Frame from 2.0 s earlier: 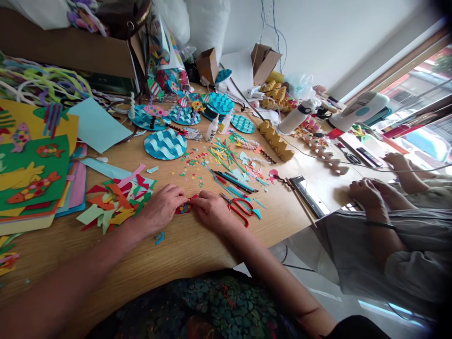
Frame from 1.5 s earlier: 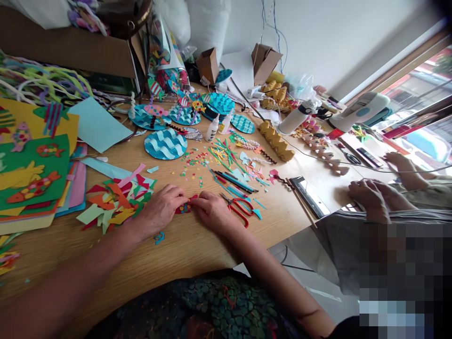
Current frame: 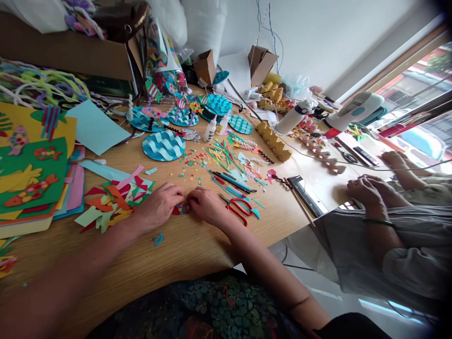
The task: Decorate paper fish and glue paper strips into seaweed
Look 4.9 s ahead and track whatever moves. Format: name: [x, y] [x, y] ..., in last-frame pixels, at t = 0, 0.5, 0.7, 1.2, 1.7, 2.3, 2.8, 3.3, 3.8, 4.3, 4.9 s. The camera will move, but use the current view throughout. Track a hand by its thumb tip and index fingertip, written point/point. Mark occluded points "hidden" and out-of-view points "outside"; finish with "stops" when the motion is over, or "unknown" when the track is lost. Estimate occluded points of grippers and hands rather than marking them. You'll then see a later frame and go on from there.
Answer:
left hand: [176, 199]/[187, 204] [177, 200]/[186, 206] [179, 200]/[187, 205] [179, 200]/[186, 205] [177, 201]/[185, 206] [173, 201]/[184, 206] [177, 200]/[187, 204] [178, 198]/[188, 202] [176, 198]/[185, 200] [176, 209]/[175, 216] [170, 209]/[178, 210]
right hand: [193, 201]/[185, 203] [195, 203]/[188, 204] [195, 205]/[188, 206] [195, 205]/[187, 206] [194, 203]/[186, 203] [194, 203]/[185, 203] [195, 203]/[187, 202] [196, 200]/[191, 197] [203, 203]/[195, 203] [208, 211]/[202, 211] [212, 189]/[205, 189]

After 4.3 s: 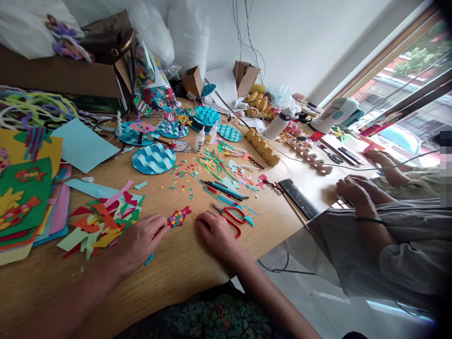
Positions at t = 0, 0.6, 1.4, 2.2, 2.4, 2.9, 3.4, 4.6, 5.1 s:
left hand: [167, 224]/[166, 231] [161, 223]/[169, 224] [158, 224]/[168, 224] [158, 224]/[168, 225] [158, 225]/[168, 225] [158, 225]/[168, 226] [159, 225]/[169, 225] [184, 212]/[185, 216] [183, 206]/[184, 210]
right hand: [201, 222]/[194, 223] [203, 199]/[197, 200] [198, 173]/[194, 176] [211, 176]/[207, 178] [211, 174]/[208, 175] [204, 168]/[200, 167] [204, 169]/[201, 169] [181, 211]/[185, 213] [184, 206]/[186, 207]

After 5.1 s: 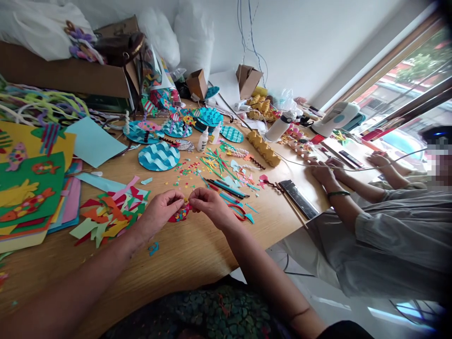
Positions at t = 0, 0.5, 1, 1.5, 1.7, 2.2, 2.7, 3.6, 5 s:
left hand: [188, 200]/[188, 205] [182, 183]/[180, 186] [172, 189]/[180, 188] [170, 219]/[175, 222] stops
right hand: [189, 201]/[190, 202] [190, 206]/[188, 208] [184, 206]/[182, 207] stops

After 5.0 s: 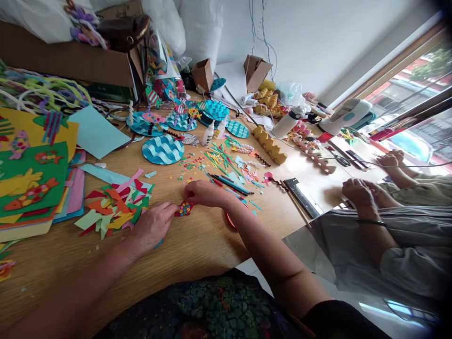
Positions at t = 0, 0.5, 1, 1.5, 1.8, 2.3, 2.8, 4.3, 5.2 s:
left hand: [172, 212]/[180, 214] [171, 213]/[182, 213] [170, 213]/[180, 212] [170, 212]/[181, 212] [169, 213]/[181, 212] [169, 213]/[181, 212] [169, 213]/[181, 212] [171, 211]/[179, 211] [166, 207]/[175, 206]
right hand: [189, 201]/[188, 202] [194, 203]/[194, 203] [193, 205]/[192, 206] [193, 204]/[191, 205] [193, 204]/[191, 204] [193, 204]/[191, 202] [195, 202]/[191, 204] [203, 187]/[199, 187] [202, 182]/[198, 181]

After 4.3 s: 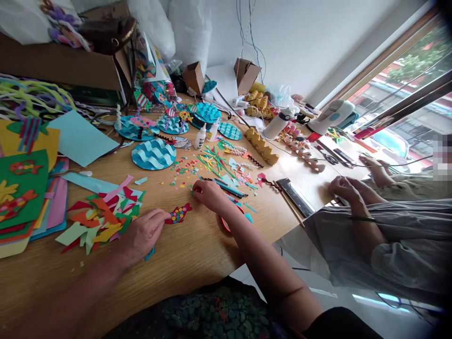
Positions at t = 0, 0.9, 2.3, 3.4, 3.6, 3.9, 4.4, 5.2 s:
left hand: [162, 219]/[172, 219] [157, 215]/[167, 214] [158, 216]/[169, 217] [158, 216]/[171, 217] [159, 217]/[170, 217] [159, 217]/[171, 218] [159, 210]/[166, 208] [181, 185]/[178, 186]
right hand: [196, 192]/[193, 191] [195, 186]/[191, 185] [193, 183]/[189, 185] [174, 183]/[171, 184] [174, 183]/[171, 184] [176, 183]/[173, 183] [175, 183]/[174, 185] [179, 186]/[178, 187]

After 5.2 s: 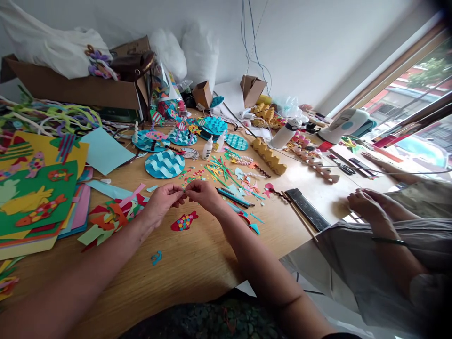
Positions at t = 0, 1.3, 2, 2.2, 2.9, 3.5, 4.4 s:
left hand: [188, 193]/[186, 194] [182, 189]/[178, 189] [186, 202]/[186, 203] [181, 209]/[182, 210] [172, 226]/[181, 226] stops
right hand: [186, 194]/[186, 195] [191, 188]/[187, 187] [191, 200]/[188, 203] [196, 207]/[194, 210] [193, 220]/[191, 221] stops

